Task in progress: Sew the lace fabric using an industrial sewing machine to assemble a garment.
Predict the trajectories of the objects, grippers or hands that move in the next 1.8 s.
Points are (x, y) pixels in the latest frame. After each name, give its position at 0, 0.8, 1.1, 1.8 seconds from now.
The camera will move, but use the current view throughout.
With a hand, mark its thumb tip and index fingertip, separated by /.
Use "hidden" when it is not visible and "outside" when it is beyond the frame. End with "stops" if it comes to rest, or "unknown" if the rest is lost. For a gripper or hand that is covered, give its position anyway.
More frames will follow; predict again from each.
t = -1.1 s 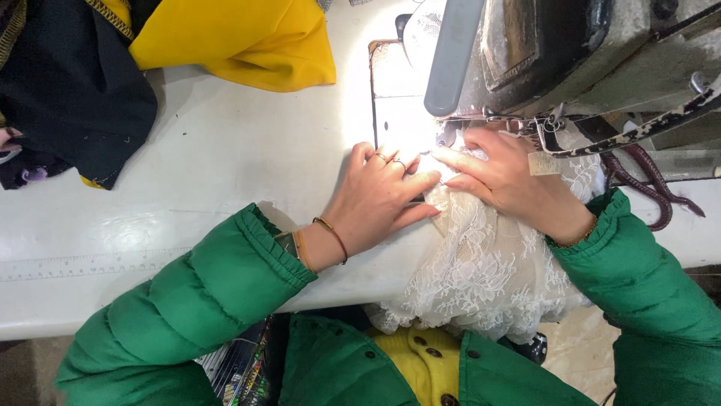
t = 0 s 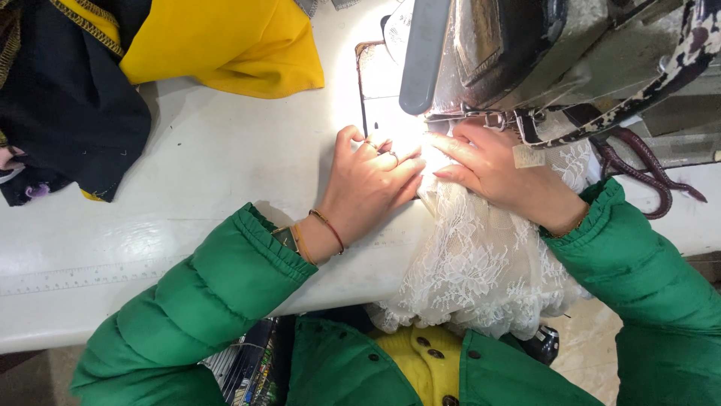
left hand: (422, 171)/(424, 159) (418, 166)/(417, 160) (416, 160)/(415, 155) (416, 157)/(414, 147)
right hand: (437, 174)/(441, 145) (437, 186)/(449, 158) (435, 177)/(448, 153) (432, 175)/(442, 154)

